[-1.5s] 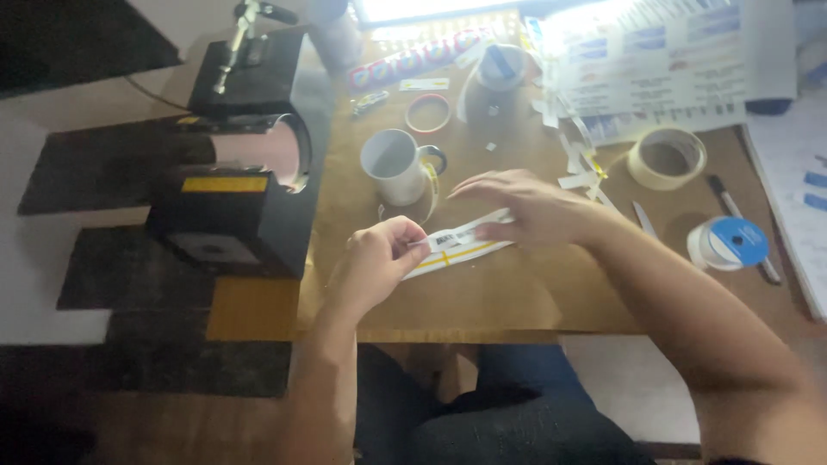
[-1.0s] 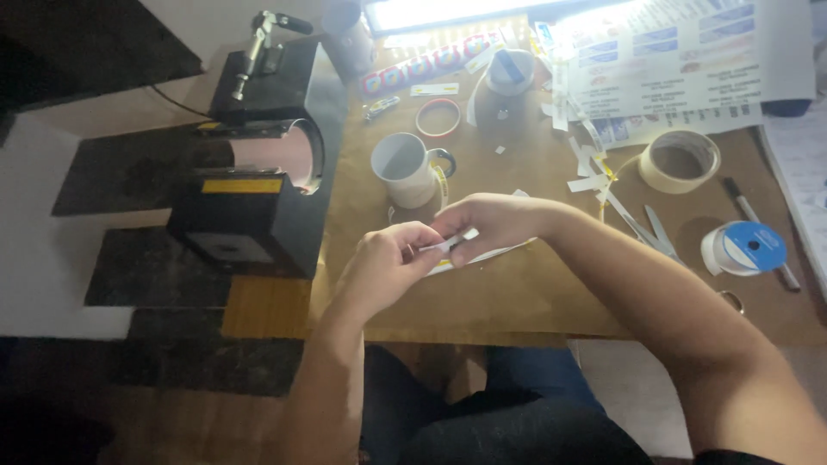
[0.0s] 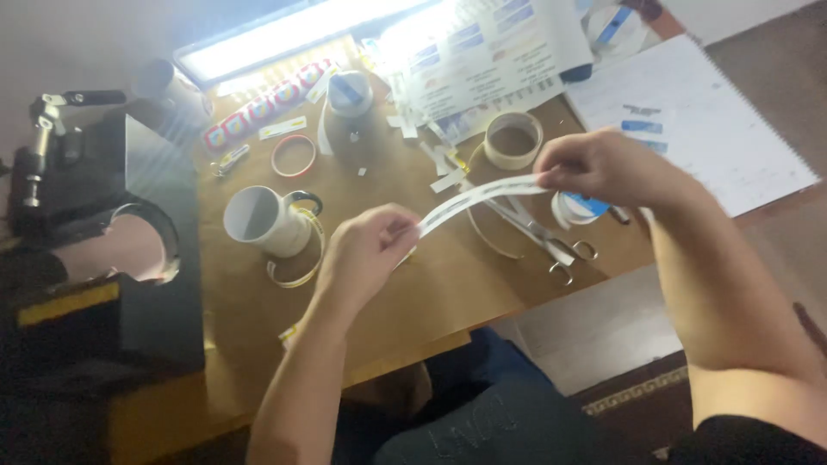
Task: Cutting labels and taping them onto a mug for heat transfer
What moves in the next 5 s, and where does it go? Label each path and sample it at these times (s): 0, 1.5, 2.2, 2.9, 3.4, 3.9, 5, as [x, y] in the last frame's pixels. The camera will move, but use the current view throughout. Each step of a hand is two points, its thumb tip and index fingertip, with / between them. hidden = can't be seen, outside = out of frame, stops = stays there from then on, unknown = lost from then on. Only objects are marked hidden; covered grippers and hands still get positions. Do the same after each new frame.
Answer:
white printed name ribbon: [478, 194] [726, 115] [456, 225] [400, 232] [401, 233] [399, 240] [404, 258]
metal scissors: [545, 242] [545, 242] [545, 242] [518, 255] [523, 254] [565, 256] [421, 294]
left hand: [413, 234]/[419, 229] [710, 127]/[715, 104] [448, 211]/[485, 191] [400, 233]/[420, 194] [400, 242]/[421, 203] [395, 246]/[423, 217] [396, 261]/[427, 233]
right hand: [540, 183]/[539, 185] [772, 103]/[756, 112] [545, 246]/[555, 233] [572, 271]/[584, 248] [580, 263]/[586, 249] [607, 248]/[582, 237] [476, 325]/[479, 303]

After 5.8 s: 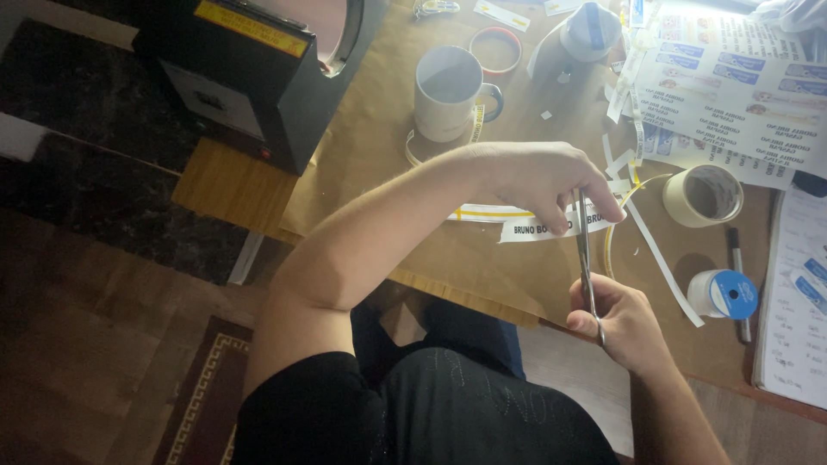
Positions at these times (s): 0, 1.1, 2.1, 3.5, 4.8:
white printed name ribbon: [563, 225] [563, 231] [564, 233] [563, 238] [561, 244]
left hand: [554, 223]/[610, 219] [561, 233]/[623, 227] [557, 234]/[614, 227] [559, 245]/[617, 233] [553, 254]/[612, 237]
right hand: [560, 322]/[571, 309] [553, 314]/[570, 305] [548, 315]/[571, 313] [544, 316]/[565, 313] [542, 320]/[562, 318]

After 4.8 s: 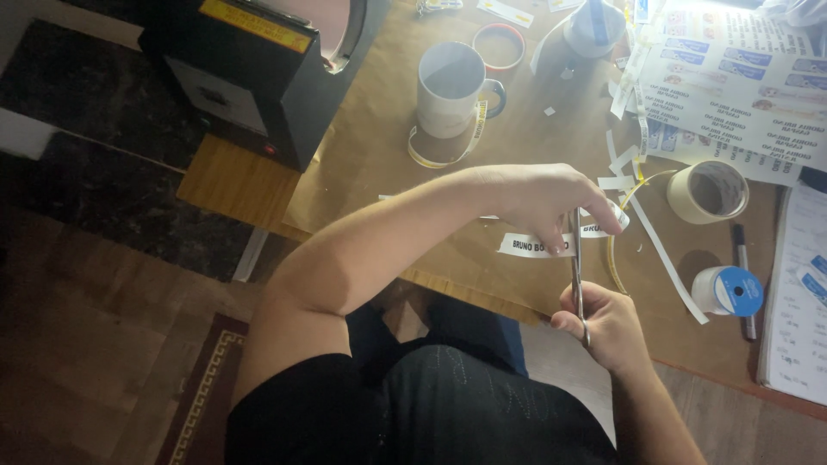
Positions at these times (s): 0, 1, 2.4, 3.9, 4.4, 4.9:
white printed name ribbon: [563, 240] [584, 243] [573, 236] [596, 235] [598, 230] [604, 229]
short white name label: hidden [500, 241] [509, 269] stops
metal scissors: [578, 271] [688, 184] [683, 282] [601, 281] [602, 277] [611, 275]
left hand: [556, 250]/[615, 233] [521, 243]/[580, 251] [588, 215]/[590, 193] [602, 239]/[592, 245] [603, 235]/[595, 242] [611, 236]/[600, 242]
right hand: [544, 317]/[565, 316] [606, 245]/[614, 223] [566, 260]/[598, 265] [566, 316]/[586, 327] [567, 309]/[589, 324] [578, 321]/[588, 320]

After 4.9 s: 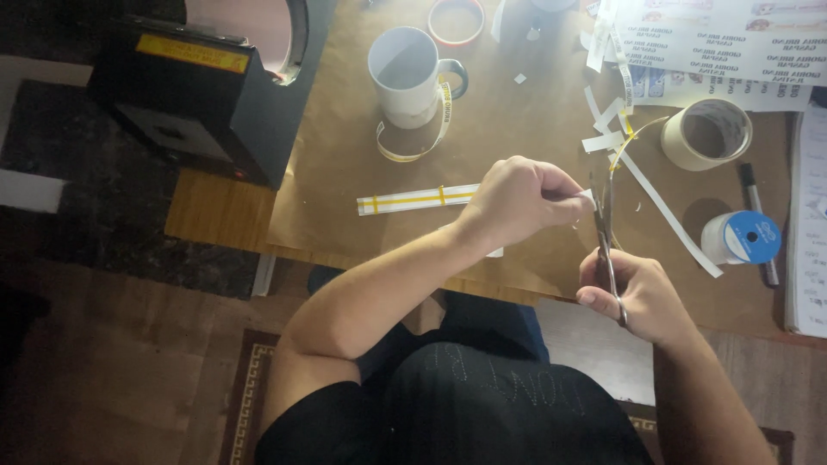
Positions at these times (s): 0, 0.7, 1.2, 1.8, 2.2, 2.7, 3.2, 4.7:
white printed name ribbon: [583, 198] [581, 196] [587, 204] [583, 199] [566, 199] [561, 205] [574, 229] [554, 229]
metal scissors: [605, 242] [598, 236] [685, 206] [711, 179] [670, 216] [694, 149] [632, 151] [585, 261]
left hand: [590, 204]/[582, 211] [587, 205]/[580, 208] [588, 209]/[583, 209] [587, 204]/[581, 208] [607, 153]/[603, 143] [537, 160]/[567, 163] [579, 237]/[593, 194] [555, 232]/[595, 218]
right hand: [575, 294]/[587, 290] [568, 290]/[585, 292] [605, 236]/[606, 227] [636, 205]/[632, 218] [554, 229]/[583, 201] [602, 233]/[603, 231] [605, 221]/[610, 224] [566, 319]/[580, 314]

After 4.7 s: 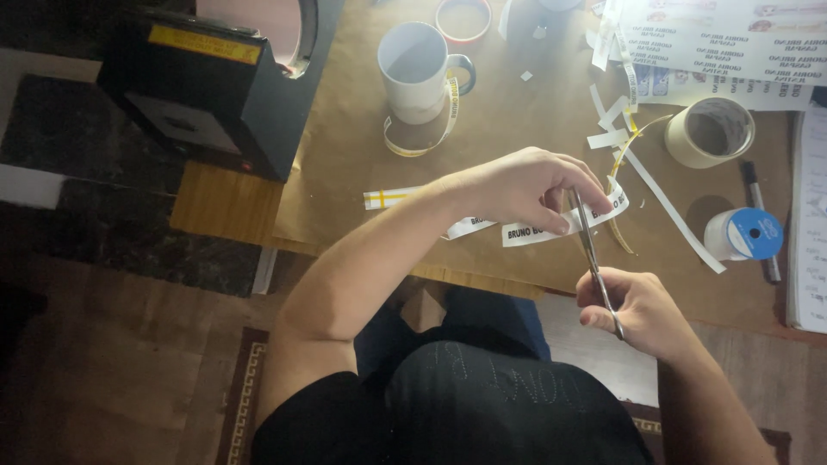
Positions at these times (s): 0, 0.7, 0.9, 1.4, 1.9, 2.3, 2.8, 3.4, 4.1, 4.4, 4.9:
white printed name ribbon: [563, 225] [564, 225] [565, 227] [564, 232] [564, 233] [562, 233] [545, 242] [538, 244] [532, 250] [533, 252] [531, 273]
metal scissors: [592, 258] [592, 260] [592, 263] [593, 265] [593, 266] [592, 269] [603, 263] [584, 274] [579, 275] [579, 278] [707, 214]
left hand: [564, 228]/[605, 214] [565, 231]/[605, 215] [563, 233]/[604, 217] [566, 239]/[605, 219] [567, 243]/[605, 222] [564, 243]/[600, 221] [564, 244]/[604, 229] [557, 255]/[573, 240] [562, 262]/[569, 252] [561, 264]/[574, 256] [545, 294]/[565, 286]
right hand: [573, 315]/[586, 311] [571, 317]/[594, 317] [573, 318]/[593, 320] [582, 323]/[593, 320] [576, 322]/[594, 322] [566, 325]/[592, 323] [592, 322]/[599, 320] [576, 338]/[588, 332] [578, 333]/[572, 324] [570, 335]/[582, 329] [630, 240]/[613, 227]

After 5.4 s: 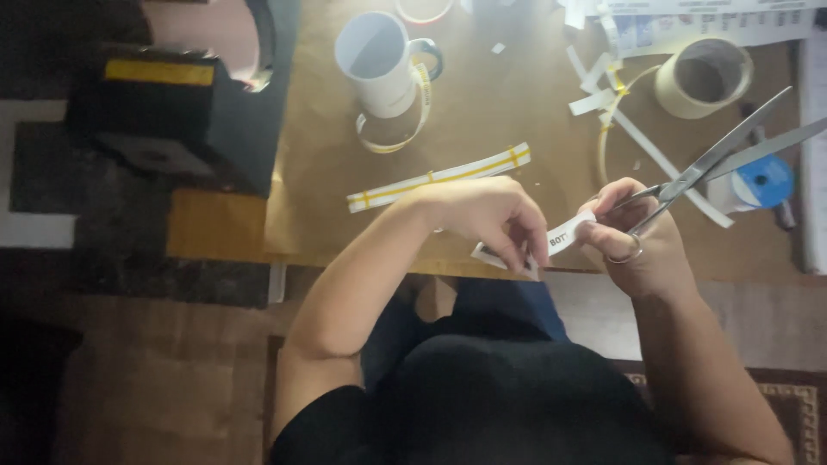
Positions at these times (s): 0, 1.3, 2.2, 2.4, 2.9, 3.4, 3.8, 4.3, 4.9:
white printed name ribbon: [530, 251] [487, 216] [480, 236] [484, 225] stops
short white name label: [444, 222] [444, 222] [444, 222] [444, 222] [458, 209] [462, 210] [460, 210] [452, 213] [479, 204]
metal scissors: [691, 177] hidden [549, 174] [546, 169] [582, 161] [590, 172] [584, 182] [584, 182] [532, 180]
left hand: [523, 273]/[544, 263] [490, 221]/[482, 178] [431, 253]/[414, 210] [444, 247]/[429, 209] [452, 228]/[439, 199] [455, 226]/[444, 202] [447, 234]/[444, 201] [425, 215]/[441, 195] [482, 213]/[481, 195]

